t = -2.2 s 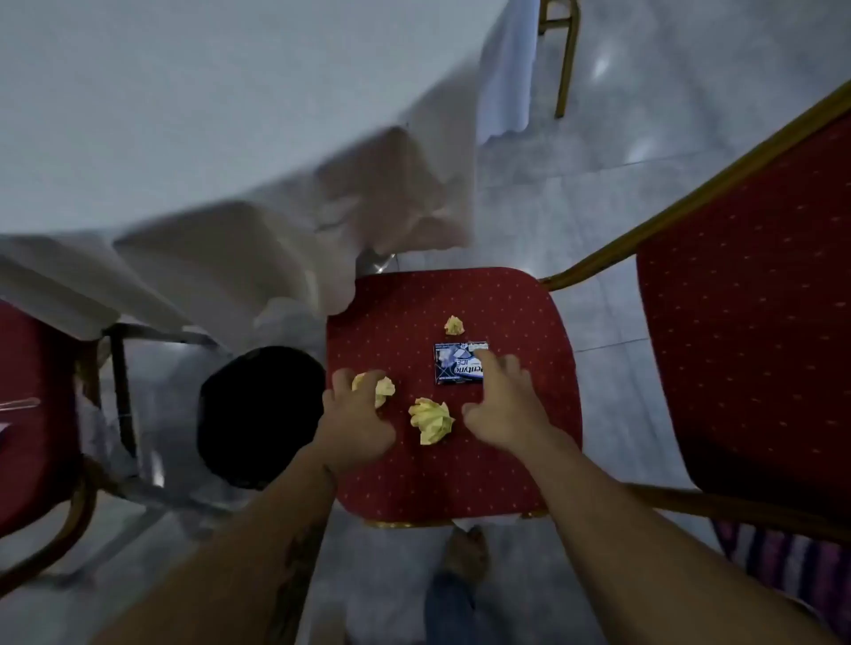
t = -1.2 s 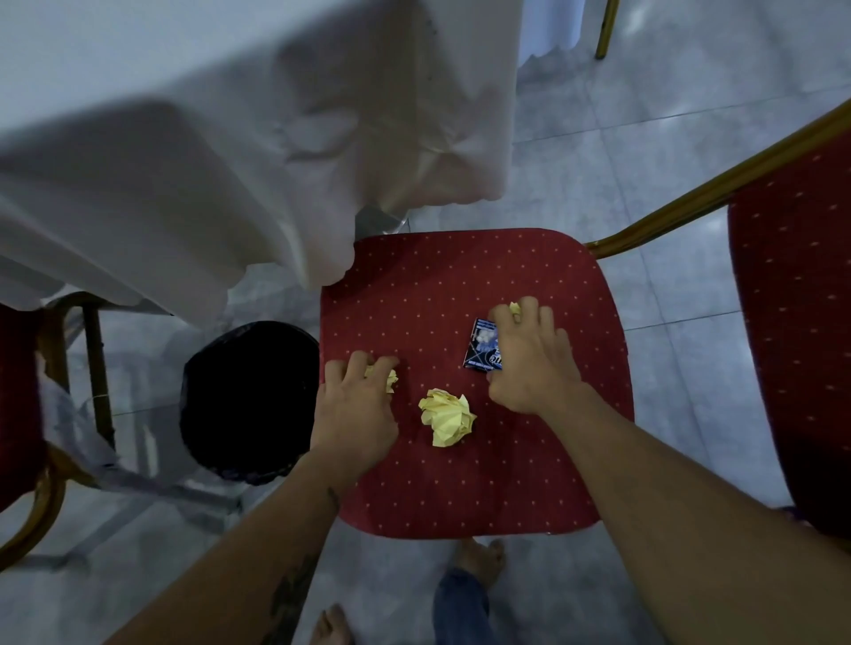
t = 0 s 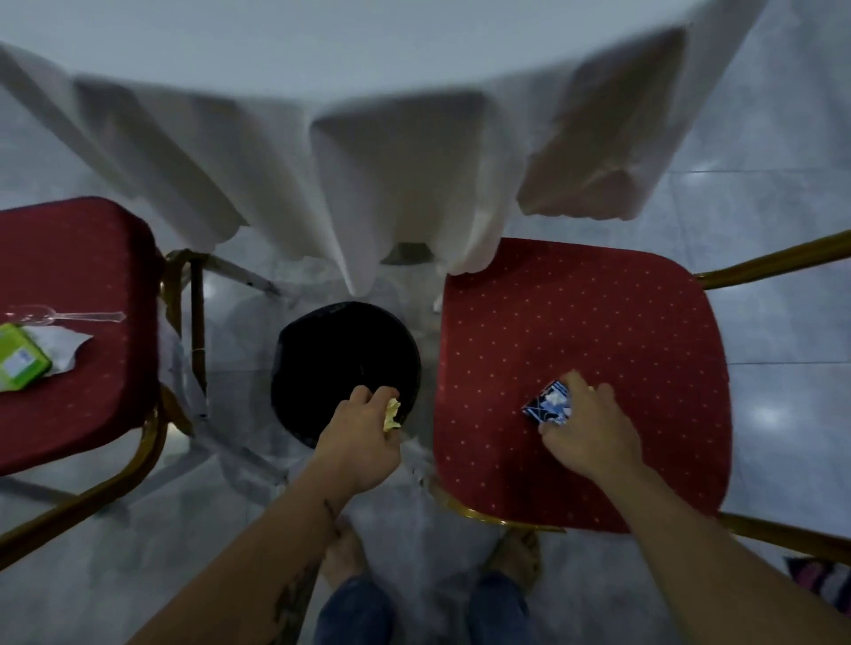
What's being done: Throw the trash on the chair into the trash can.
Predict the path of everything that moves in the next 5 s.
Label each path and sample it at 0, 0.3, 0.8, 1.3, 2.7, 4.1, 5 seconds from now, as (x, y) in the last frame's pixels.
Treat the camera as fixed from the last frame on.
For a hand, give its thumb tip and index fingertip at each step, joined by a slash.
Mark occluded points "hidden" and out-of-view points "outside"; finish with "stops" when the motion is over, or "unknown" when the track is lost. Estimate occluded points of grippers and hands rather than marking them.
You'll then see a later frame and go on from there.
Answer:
crumpled yellow paper: (391, 414) (240, 396) (217, 352) (196, 306) stops
large crumpled yellow paper: (492, 410) (459, 409) (380, 386) (327, 372) hidden hidden hidden
blue gum packet: (549, 404) (458, 378) (329, 364) hidden hidden hidden hidden
green Mentos box: (17, 356) (17, 356) (17, 356) (17, 356) (3, 354) (135, 323) hidden
white paper napkin: (56, 348) (56, 348) (56, 348) (56, 348) outside (220, 336) (368, 377)
clear plastic spoon: (64, 317) (64, 317) (64, 317) (64, 317) (64, 317) (162, 303) hidden
left hand: (397, 431)/(396, 390) (316, 413)/(316, 389) (313, 389)/(308, 379) (319, 388)/(304, 373) outside (104, 322)/(103, 307) (295, 356)/(291, 342)
right hand: (541, 426)/(557, 393) (456, 403)/(474, 388) (344, 381)/(346, 371) (353, 383)/(364, 361) (65, 352)/(67, 328) (128, 354)/(142, 338) (343, 359)/(358, 343)

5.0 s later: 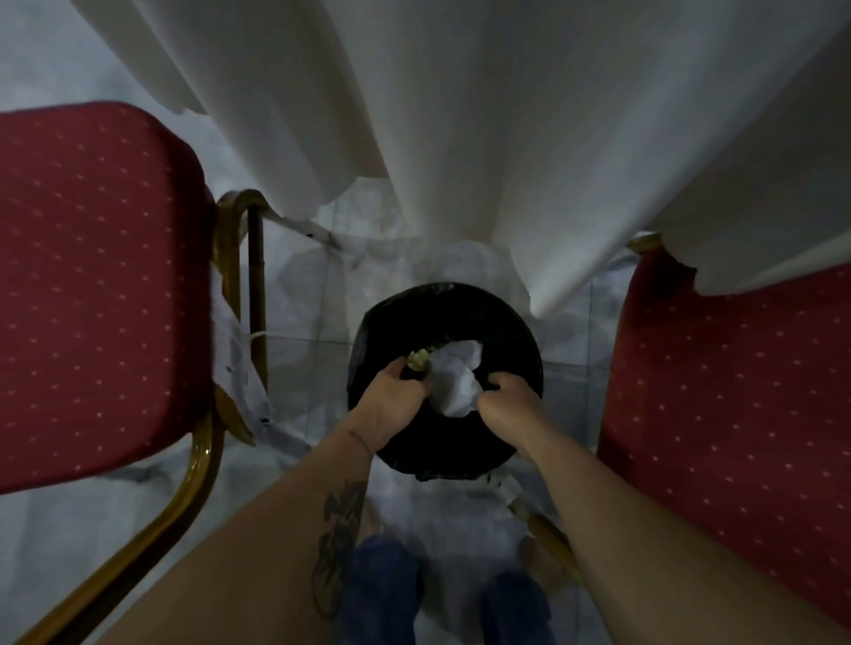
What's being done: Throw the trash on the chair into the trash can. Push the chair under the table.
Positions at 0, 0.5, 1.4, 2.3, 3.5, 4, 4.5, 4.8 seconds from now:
red chair with gold frame: (106, 332) (106, 332) (106, 332) (107, 403) (158, 253) (201, 227) (216, 214) (202, 206)
left hand: (426, 388)/(411, 365) (413, 412)/(414, 393) unknown
right hand: (487, 398)/(493, 374) (503, 431)/(500, 406) unknown

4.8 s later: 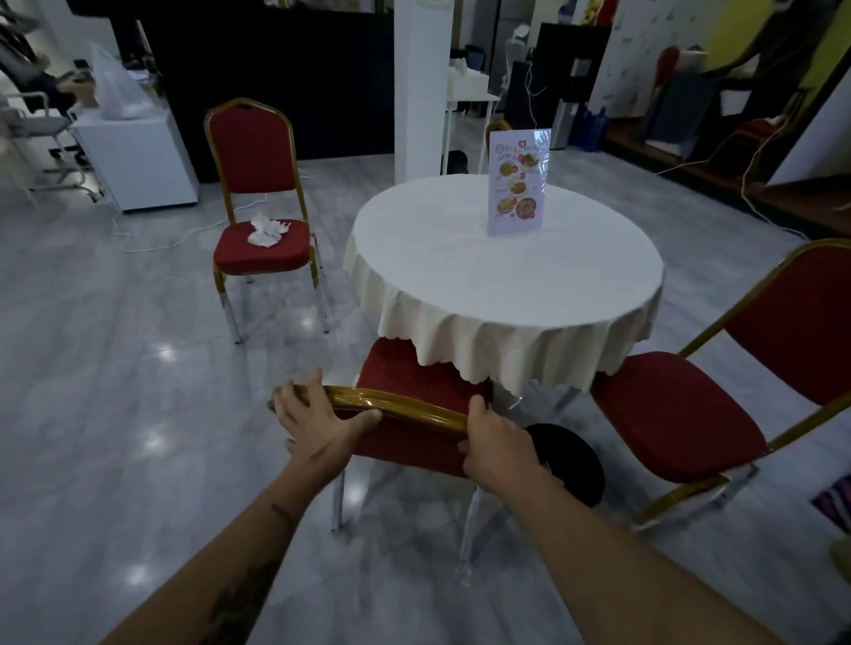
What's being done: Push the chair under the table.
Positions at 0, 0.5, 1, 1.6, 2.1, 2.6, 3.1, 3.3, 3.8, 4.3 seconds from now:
red chair with gold frame: (410, 415) (408, 412) (388, 404) (384, 405) (357, 385) (357, 388) outside stops
left hand: (382, 410)/(320, 369) (371, 376)/(291, 373) (340, 362)/(268, 352) (336, 363)/(261, 359) (296, 332)/(245, 325) (299, 334)/(247, 328) (456, 317)/(456, 307) (588, 324)/(593, 315) outside outside
right hand: (459, 445)/(470, 417) (438, 438)/(455, 425) (407, 431)/(416, 416) (406, 433)/(412, 415) (367, 403)/(371, 389) (380, 419)/(387, 406) (550, 382)/(543, 370) (691, 387)/(677, 373) outside outside

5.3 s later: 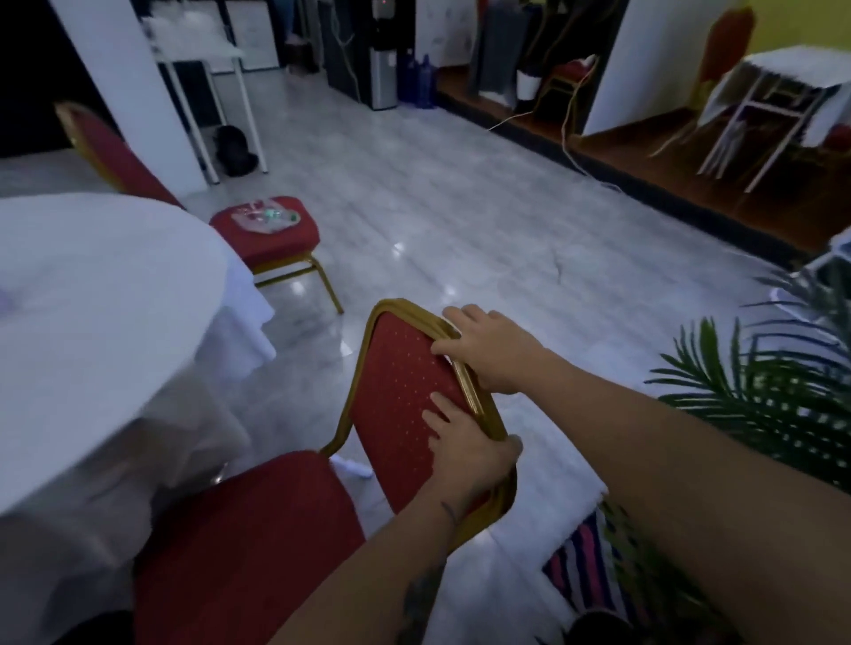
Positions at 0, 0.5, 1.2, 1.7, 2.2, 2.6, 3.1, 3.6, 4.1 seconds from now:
red chair with gold frame: (352, 485) (342, 501) (326, 459) (309, 450) (301, 444) (298, 435) (301, 429) (300, 430) (310, 466)
left hand: (525, 436)/(430, 392) (513, 453)/(428, 391) (397, 522)/(372, 429) (309, 543)/(311, 487) (291, 540)/(295, 476) (300, 513)/(304, 448) (306, 502)/(308, 438) (312, 493)/(313, 438) (247, 515)/(242, 476)
right hand: (469, 372)/(435, 347) (475, 393)/(441, 365) (402, 450)/(385, 390) (345, 470)/(342, 424) (337, 440)/(333, 421) (344, 415)/(339, 393) (344, 411)/(347, 384) (348, 402)/(347, 377) (288, 435)/(254, 412)

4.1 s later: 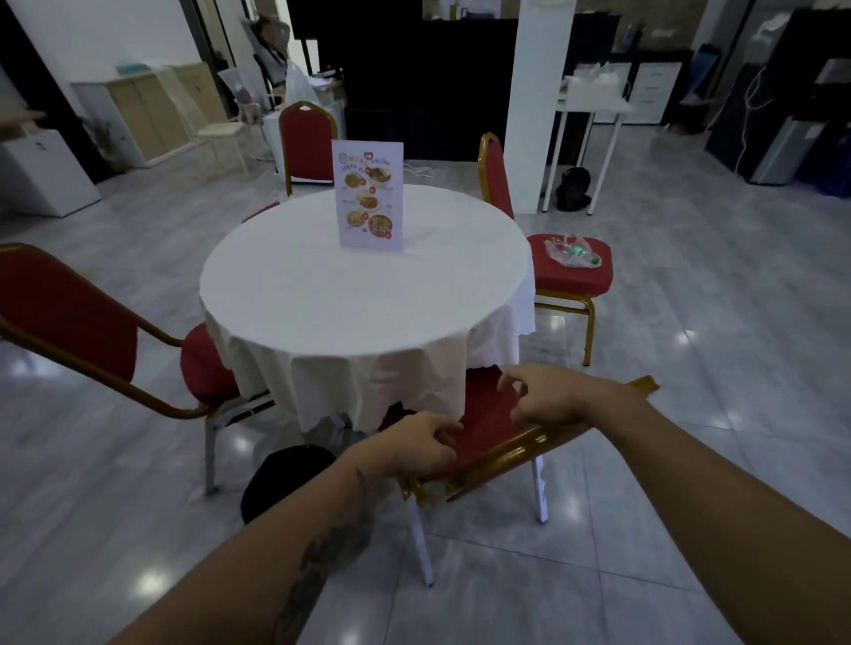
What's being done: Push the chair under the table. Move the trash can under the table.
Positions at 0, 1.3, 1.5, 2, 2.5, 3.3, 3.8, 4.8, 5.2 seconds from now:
trash can with black liner: (283, 481) (283, 481) (290, 490) (251, 485) (96, 438) outside outside (52, 198) (123, 179)
left hand: (453, 454)/(461, 427) (233, 485)/(234, 482) (246, 502)/(240, 503) (195, 509)/(195, 508) outside/(14, 478) outside outside (20, 184)/(37, 186) (108, 161)/(117, 164)
right hand: (511, 421)/(497, 389) (311, 483)/(316, 477) (320, 504)/(337, 500) (293, 500)/(295, 499) (171, 422)/(170, 415) outside outside (80, 186)/(82, 189) (140, 174)/(141, 175)

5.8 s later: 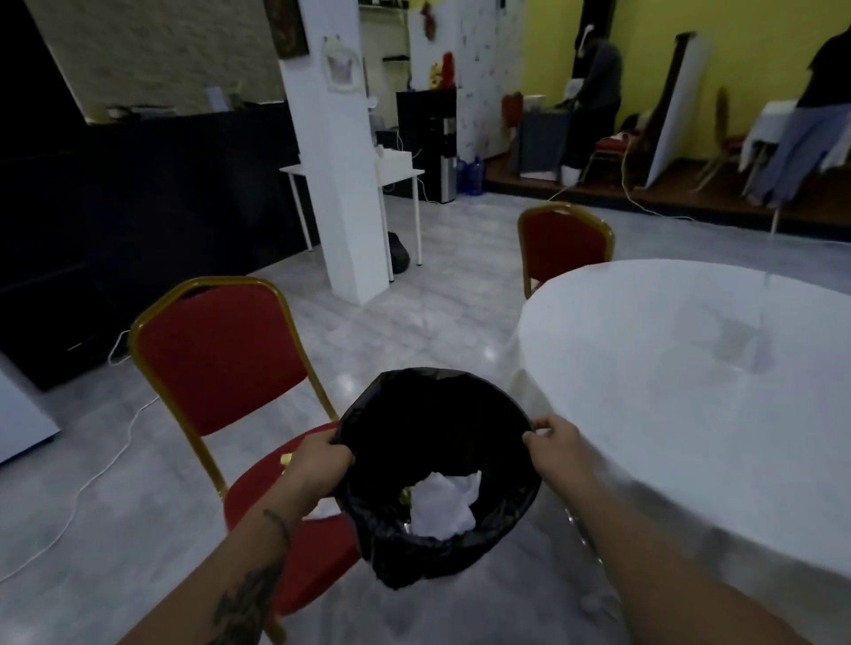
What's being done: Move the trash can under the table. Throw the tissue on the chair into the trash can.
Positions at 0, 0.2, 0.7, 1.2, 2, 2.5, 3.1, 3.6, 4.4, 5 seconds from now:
trash can with black liner: (436, 475) (440, 423) (451, 341) (471, 312) (496, 345) (468, 402) (482, 447) (496, 452) (517, 453) (517, 453)
left hand: (340, 463)/(361, 452) (374, 387)/(388, 380) (407, 286)/(413, 288) (434, 246)/(438, 247) (485, 252)/(490, 257) (481, 306)/(490, 320) (483, 370)/(493, 380) (490, 373)/(495, 382) (452, 367)/(453, 375) (342, 440)/(337, 462)
right hand: (529, 433)/(524, 431) (523, 367)/(521, 364) (511, 284)/(509, 282) (506, 259)/(508, 256) (498, 289)/(505, 290) (459, 348)/(473, 360) (469, 403)/(477, 424) (468, 406)/(483, 417) (399, 377)/(401, 385) (326, 448)/(303, 474)

